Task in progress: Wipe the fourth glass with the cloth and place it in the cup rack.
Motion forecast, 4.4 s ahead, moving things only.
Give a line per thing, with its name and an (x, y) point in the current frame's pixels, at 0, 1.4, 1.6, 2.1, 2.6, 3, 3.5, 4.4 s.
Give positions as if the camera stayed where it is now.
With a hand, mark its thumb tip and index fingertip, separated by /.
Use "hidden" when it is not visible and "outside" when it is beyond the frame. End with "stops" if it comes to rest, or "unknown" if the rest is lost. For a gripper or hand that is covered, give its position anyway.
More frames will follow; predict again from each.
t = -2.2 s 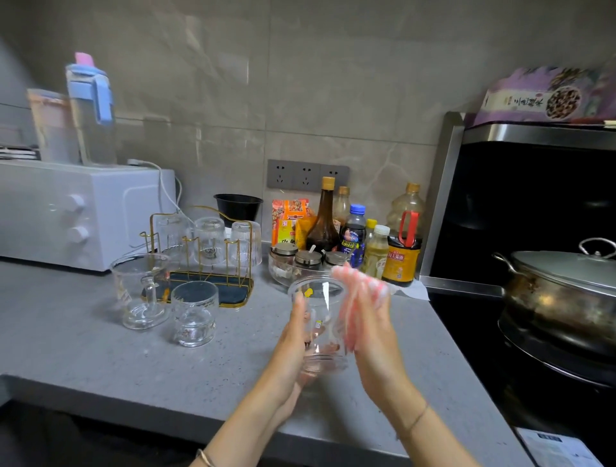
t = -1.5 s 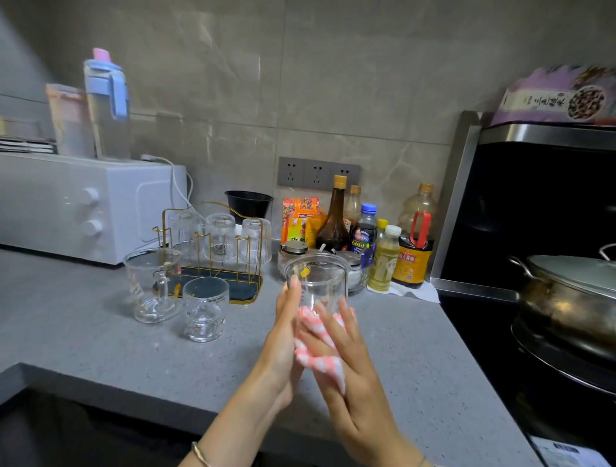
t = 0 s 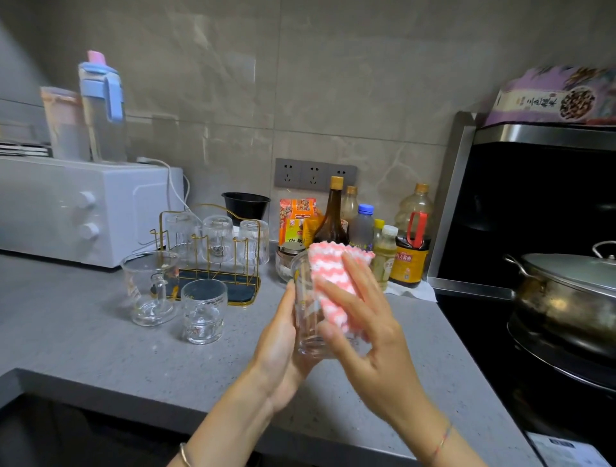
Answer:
clear Hello Kitty glass: (322, 306) (332, 318) (327, 313) (330, 313) (327, 307) (319, 296) (328, 307) (330, 305)
pink and white striped cloth: (338, 279) (351, 293) (343, 298) (349, 297) (348, 294) (320, 345) (331, 315) (333, 341)
left hand: (298, 280)/(339, 285) (317, 284)/(354, 286) (309, 278)/(353, 282) (312, 280)/(358, 282) (306, 277)/(355, 281) (298, 268)/(356, 292) (308, 279)/(355, 285) (307, 278)/(362, 299)
right hand: (320, 313)/(316, 272) (346, 316)/(328, 280) (340, 325)/(332, 276) (344, 314)/(324, 281) (342, 309)/(326, 270) (312, 368)/(306, 316) (328, 315)/(319, 266) (332, 343)/(320, 293)

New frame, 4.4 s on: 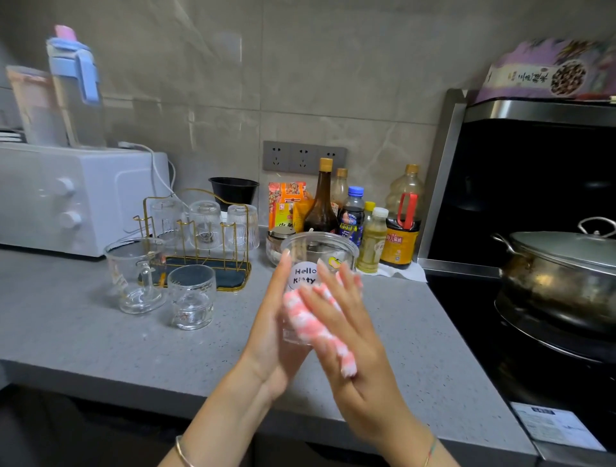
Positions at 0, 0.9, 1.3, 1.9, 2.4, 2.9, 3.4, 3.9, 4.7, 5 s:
clear Hello Kitty glass: (316, 285) (307, 288) (315, 310) (314, 296) (310, 292) (325, 305) (319, 292) (318, 311) (310, 344) (310, 363)
pink and white striped cloth: (318, 320) (300, 337) (333, 280) (319, 309) (305, 337) (343, 276) (316, 345) (334, 296) (346, 320) (329, 361)
left hand: (292, 258)/(349, 278) (287, 264)/(337, 287) (300, 268)/(349, 285) (288, 267)/(341, 277) (291, 262)/(344, 294) (308, 268)/(353, 284) (299, 265)/(348, 283) (316, 273)/(358, 281) (318, 317)/(341, 327) (320, 348)/(344, 362)
right hand: (317, 321)/(305, 273) (297, 340)/(286, 291) (336, 281)/(327, 239) (320, 310)/(309, 263) (300, 338)/(286, 294) (343, 274)/(328, 236) (316, 345)/(301, 300) (333, 297)/(321, 254) (327, 276)/(323, 294) (335, 403)/(316, 378)

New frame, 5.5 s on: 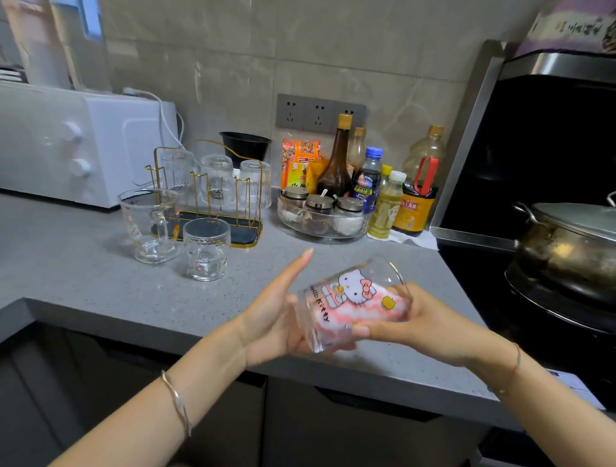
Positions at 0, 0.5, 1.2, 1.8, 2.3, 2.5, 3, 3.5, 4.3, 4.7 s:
clear Hello Kitty glass: (353, 304) (342, 294) (353, 296) (347, 286) (348, 293) (346, 277) (349, 286) (347, 274) (352, 277) (342, 270)
pink and white striped cloth: (354, 310) (340, 309) (351, 287) (347, 288) (348, 290) (352, 278) (346, 278) (348, 272) (350, 280) (353, 268)
left hand: (318, 254)/(359, 298) (310, 253)/(331, 275) (338, 273)/(335, 256) (344, 269)/(332, 262) (345, 273)/(332, 247) (312, 251)/(329, 253) (327, 264)/(326, 244) (306, 226)/(332, 239) (332, 247)/(334, 232) (318, 232)/(334, 252)
right hand: (356, 338)/(342, 325) (324, 360)/(306, 295) (349, 296)/(333, 279) (335, 338)/(326, 295) (344, 294)/(327, 277) (331, 304)/(331, 276) (339, 309)/(322, 276) (335, 291)/(330, 269) (338, 278)/(322, 266) (328, 297)/(331, 278)

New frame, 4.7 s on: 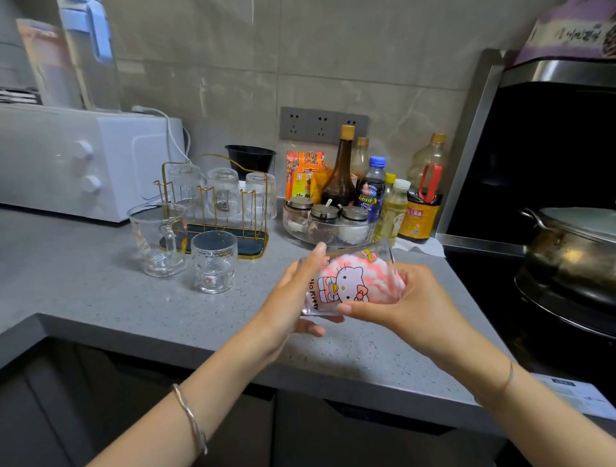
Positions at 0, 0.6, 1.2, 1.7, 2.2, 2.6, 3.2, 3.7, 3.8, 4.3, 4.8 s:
clear Hello Kitty glass: (349, 281) (361, 287) (347, 279) (362, 284) (351, 276) (357, 281) (352, 270) (360, 279) (357, 277) (351, 280) (368, 281)
left hand: (325, 245)/(340, 263) (349, 275)/(342, 244) (345, 248)/(329, 256) (344, 256)/(343, 240) (339, 244)/(328, 253) (348, 264)/(338, 241) (329, 238)/(329, 252) (331, 250)/(340, 233) (321, 237)/(339, 253) (332, 258)/(329, 253) (348, 272)/(347, 237)
right hand: (337, 309)/(338, 291) (352, 291)/(333, 277) (342, 311)/(346, 286) (357, 280)/(336, 273) (340, 317)/(342, 281) (354, 263)/(335, 267) (349, 301)/(348, 272) (361, 268)/(341, 264) (351, 279)/(339, 271) (350, 315)/(348, 286) (361, 279)/(349, 278)

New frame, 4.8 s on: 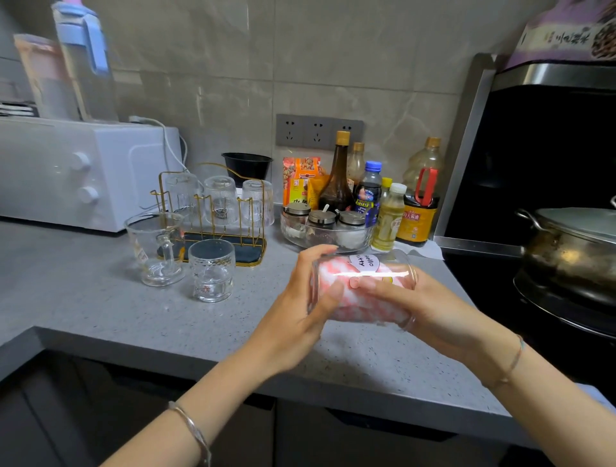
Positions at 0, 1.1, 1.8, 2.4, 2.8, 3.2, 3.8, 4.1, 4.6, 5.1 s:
clear Hello Kitty glass: (364, 288) (369, 296) (328, 306) (326, 281) (323, 273) (325, 278) (327, 278) (329, 292) (321, 314) (323, 312)
pink and white striped cloth: (362, 292) (366, 298) (385, 259) (335, 274) (335, 277) (333, 286) (341, 277) (393, 279) (369, 261) (366, 259)
left hand: (344, 280)/(342, 245) (340, 282)/(343, 261) (332, 268)/(353, 288) (316, 240)/(363, 262) (326, 237)/(372, 271) (324, 242)/(364, 277) (344, 240)/(382, 273) (326, 263)/(346, 278) (344, 298)/(338, 275) (332, 299)/(338, 279)
right hand: (357, 286)/(345, 286) (369, 311)/(346, 297) (390, 239)/(363, 244) (334, 293)/(313, 264) (332, 302)/(318, 264) (327, 310)/(317, 270) (341, 304)/(329, 264) (415, 255)/(388, 246) (374, 247)/(348, 246) (368, 235)/(354, 254)

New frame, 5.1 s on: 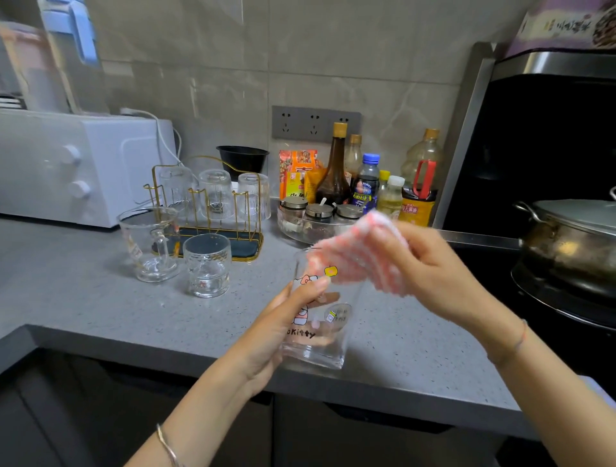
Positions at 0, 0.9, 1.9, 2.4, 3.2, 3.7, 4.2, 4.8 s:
clear Hello Kitty glass: (321, 307) (338, 293) (340, 275) (339, 263) (347, 267) (346, 266) (352, 251) (349, 252)
pink and white striped cloth: (364, 252) (359, 265) (367, 246) (376, 237) (388, 243) (388, 239) (391, 228) (395, 225)
left hand: (329, 294)/(335, 274) (376, 333)/(343, 258) (370, 313)/(350, 236) (351, 273)/(346, 230) (344, 257)/(354, 244) (369, 290)/(368, 243) (381, 276)/(351, 207) (345, 242)/(382, 234)
right hand: (366, 228)/(352, 248) (344, 232)/(353, 268) (355, 208)/(364, 253) (370, 204)/(361, 246) (381, 207)/(366, 239) (380, 203)/(365, 240) (382, 190)/(380, 237) (392, 186)/(371, 226)

